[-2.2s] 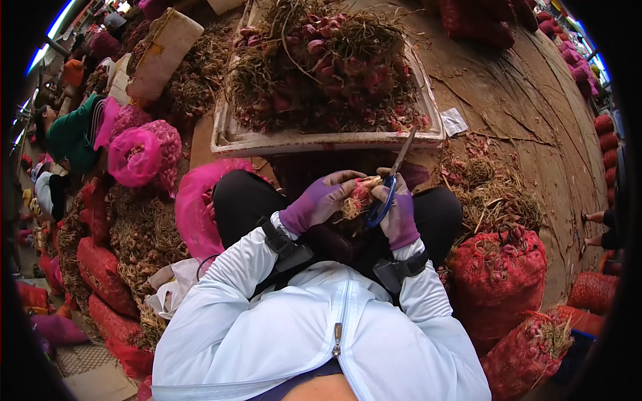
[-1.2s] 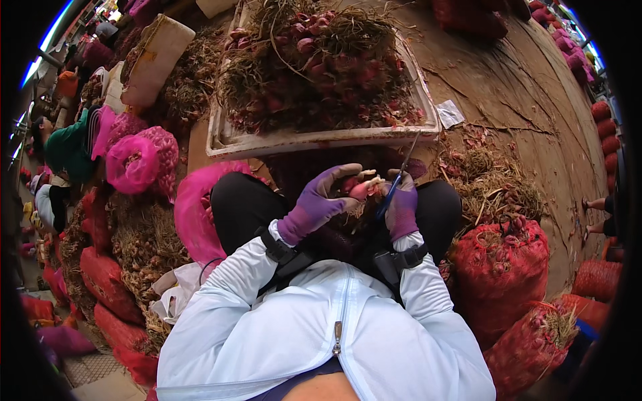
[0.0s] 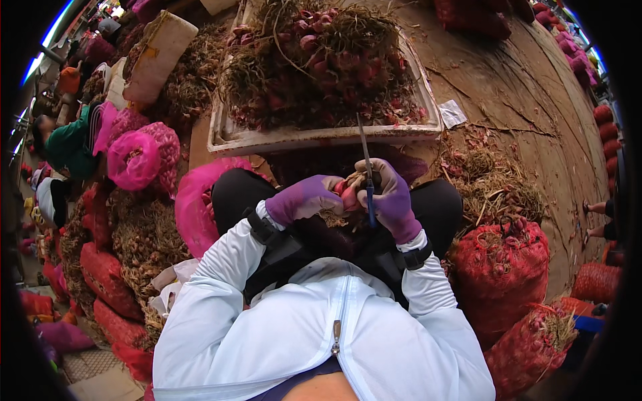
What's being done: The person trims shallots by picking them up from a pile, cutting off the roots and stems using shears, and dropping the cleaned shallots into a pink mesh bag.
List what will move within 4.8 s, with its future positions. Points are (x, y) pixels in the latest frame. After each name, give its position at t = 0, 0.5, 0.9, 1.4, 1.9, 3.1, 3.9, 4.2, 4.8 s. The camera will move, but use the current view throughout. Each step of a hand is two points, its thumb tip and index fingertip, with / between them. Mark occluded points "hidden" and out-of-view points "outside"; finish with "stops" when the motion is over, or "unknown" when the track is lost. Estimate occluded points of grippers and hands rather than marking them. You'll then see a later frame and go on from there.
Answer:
blue-handled shears: (369, 180) (412, 172) (361, 205) (383, 190) (384, 195) (392, 182) (393, 186) (384, 189) (391, 184)
small shallot cluster: (348, 191) (333, 183) (337, 186) (345, 193) (339, 182) (364, 193) (362, 186) (361, 185) (369, 186)
left hand: (342, 212)/(348, 202) (321, 209)/(324, 201) (329, 212)/(328, 208) (343, 206)/(342, 194) (332, 192)/(334, 179) (343, 182)/(346, 151) (360, 189)/(362, 188) (358, 186)/(363, 188) (369, 201)/(369, 186)
right hand: (362, 191)/(363, 163) (396, 175)/(401, 158) (343, 221)/(354, 191) (363, 192)/(375, 170) (369, 201)/(377, 181) (373, 192)/(380, 174) (369, 199)/(383, 175) (365, 198)/(380, 176) (371, 199)/(386, 171)

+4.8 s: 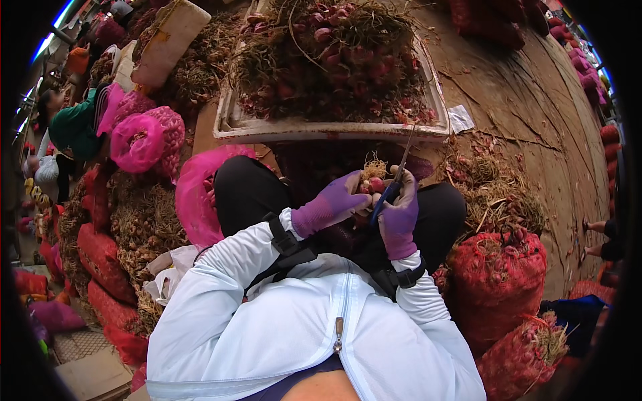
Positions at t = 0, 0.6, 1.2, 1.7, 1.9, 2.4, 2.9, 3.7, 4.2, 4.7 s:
blue-handled shears: (395, 182) (379, 184) (391, 186) (394, 182) (400, 181) (396, 185) (403, 184) (371, 193) (380, 192) (408, 182)
small shallot cluster: (373, 182) (366, 198) (367, 182) (371, 181) (374, 179) (372, 178) (375, 179) (363, 197) (367, 201) (368, 203)
left hand: (373, 198)/(374, 182) (367, 206)/(373, 197) (360, 184)/(368, 187) (366, 193)/(372, 176) (370, 194)/(374, 175) (372, 187)/(377, 180) (369, 191)/(376, 169) (365, 190)/(378, 190) (365, 185)/(379, 192) (364, 198)/(382, 196)
right hand: (375, 196)/(392, 169) (376, 198)/(383, 176) (373, 195)/(386, 173) (372, 193)/(386, 169) (376, 190)/(394, 166) (382, 191)/(392, 170) (379, 188)/(396, 171) (368, 209)/(373, 180) (374, 208)/(379, 182) (386, 190)/(397, 171)

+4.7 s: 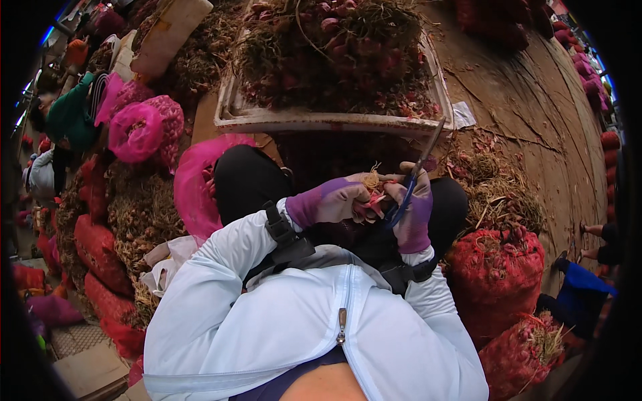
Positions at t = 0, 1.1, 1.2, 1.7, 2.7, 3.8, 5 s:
blue-handled shears: (412, 177) (399, 184) (402, 184) (393, 177) (377, 193) (364, 198) (382, 197)
small shallot cluster: (372, 196) (371, 192) (371, 191) (376, 187) (355, 152) (360, 173) (364, 195)
left hand: (369, 192)/(387, 190) (363, 208)/(376, 165) (361, 208)/(374, 164) (368, 214)/(378, 155) (341, 129)/(351, 139) (347, 150)/(354, 164) (363, 167)/(373, 188)
right hand: (391, 184)/(401, 166) (386, 195)/(385, 180) (390, 192)/(389, 178) (370, 193)/(381, 170) (354, 219)/(379, 186) (351, 209)/(368, 190) (368, 201)/(379, 184)

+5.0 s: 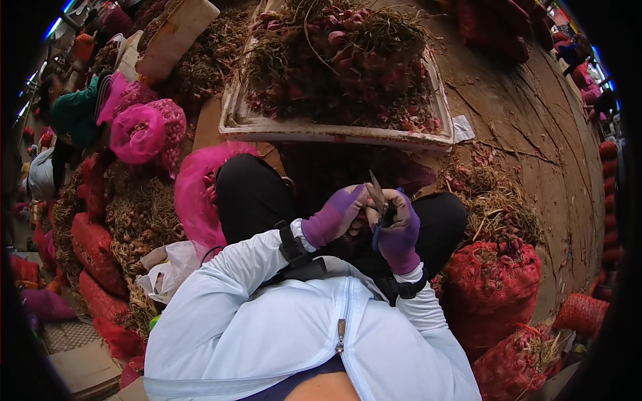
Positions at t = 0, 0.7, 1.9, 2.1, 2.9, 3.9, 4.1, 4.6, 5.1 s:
blue-handled shears: (382, 208) (372, 199) (358, 204) (382, 197) (382, 189) (368, 203) (378, 206) (372, 203) (393, 194)
small shallot cluster: (365, 206) (355, 175) (361, 203) (360, 192) (340, 206) (350, 194) (345, 193) (347, 197) (353, 212)
left hand: (364, 178)/(373, 199) (344, 149)/(356, 170) (362, 205)/(374, 201) (353, 184)/(367, 177) (360, 189)/(364, 187) (358, 171)/(364, 181) (353, 169)/(360, 180) (353, 172)/(362, 181) (367, 195)/(369, 196)
right hand: (369, 211)/(380, 195) (364, 217)/(376, 194) (360, 209)/(368, 189) (366, 203)/(379, 185) (372, 193)/(392, 182) (349, 219)/(370, 197) (355, 221)/(371, 203) (354, 219)/(375, 197) (371, 206)/(380, 188)

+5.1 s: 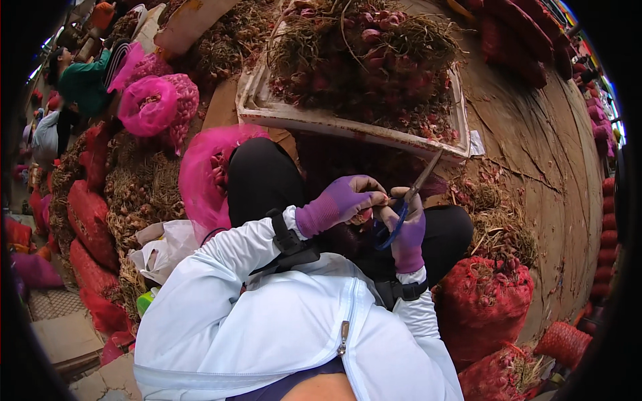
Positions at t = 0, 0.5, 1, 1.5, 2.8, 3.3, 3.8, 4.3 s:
blue-handled shears: (407, 198) (421, 189) (358, 189) (395, 190) (412, 192) (392, 202) (397, 181) (400, 179)
small shallot cluster: (365, 212) (213, 178) (333, 159) (375, 174) (370, 189) (362, 181) (214, 170) hidden
large bundle of shallots with dry stems: (299, 58) (299, 58) (299, 58) (299, 58) (299, 58) (299, 58) (299, 58) (300, 41)
left hand: (383, 196)/(383, 197) (207, 158)/(211, 160) (323, 134)/(337, 132) (368, 188)/(379, 159) (370, 188)/(379, 179) (350, 161)/(364, 164) (232, 164)/(229, 162) (309, 39)/(279, 33)
right hand: (384, 207)/(395, 191) (407, 183)/(414, 174) (337, 207)/(365, 177) (379, 187)/(393, 172) (393, 199)/(398, 187) (373, 206)/(388, 192) (383, 187)/(395, 171) (387, 182)/(396, 166)

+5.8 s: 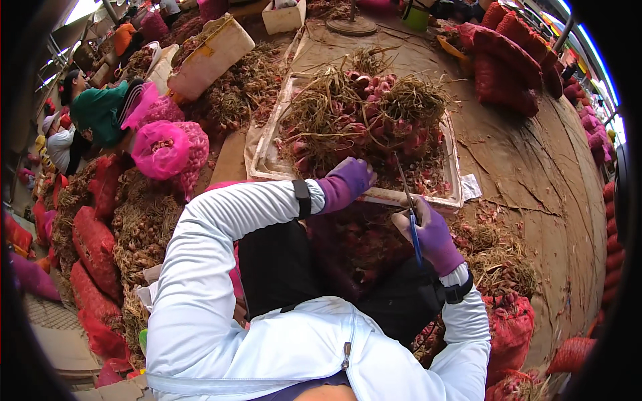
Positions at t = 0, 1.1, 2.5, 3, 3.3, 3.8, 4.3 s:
blue-handled shears: (411, 209) (330, 164) (357, 193) (418, 224) (424, 220) (405, 226) (400, 224)
small shallot cluster: hidden (312, 125) (326, 183) (391, 229) (385, 227) (381, 221) (377, 222)
left hand: (361, 189)/(374, 177) (302, 118)/(309, 116) (318, 199)/(319, 177) (389, 239)/(395, 222) (383, 216)/(396, 220) (376, 218)/(383, 217) (375, 215)/(379, 218)
right hand: (397, 217)/(409, 200) (330, 156)/(321, 168) (363, 186)/(348, 196) (398, 230)/(408, 212) (405, 228)/(414, 211) (390, 229)/(402, 212) (381, 231)/(393, 217)

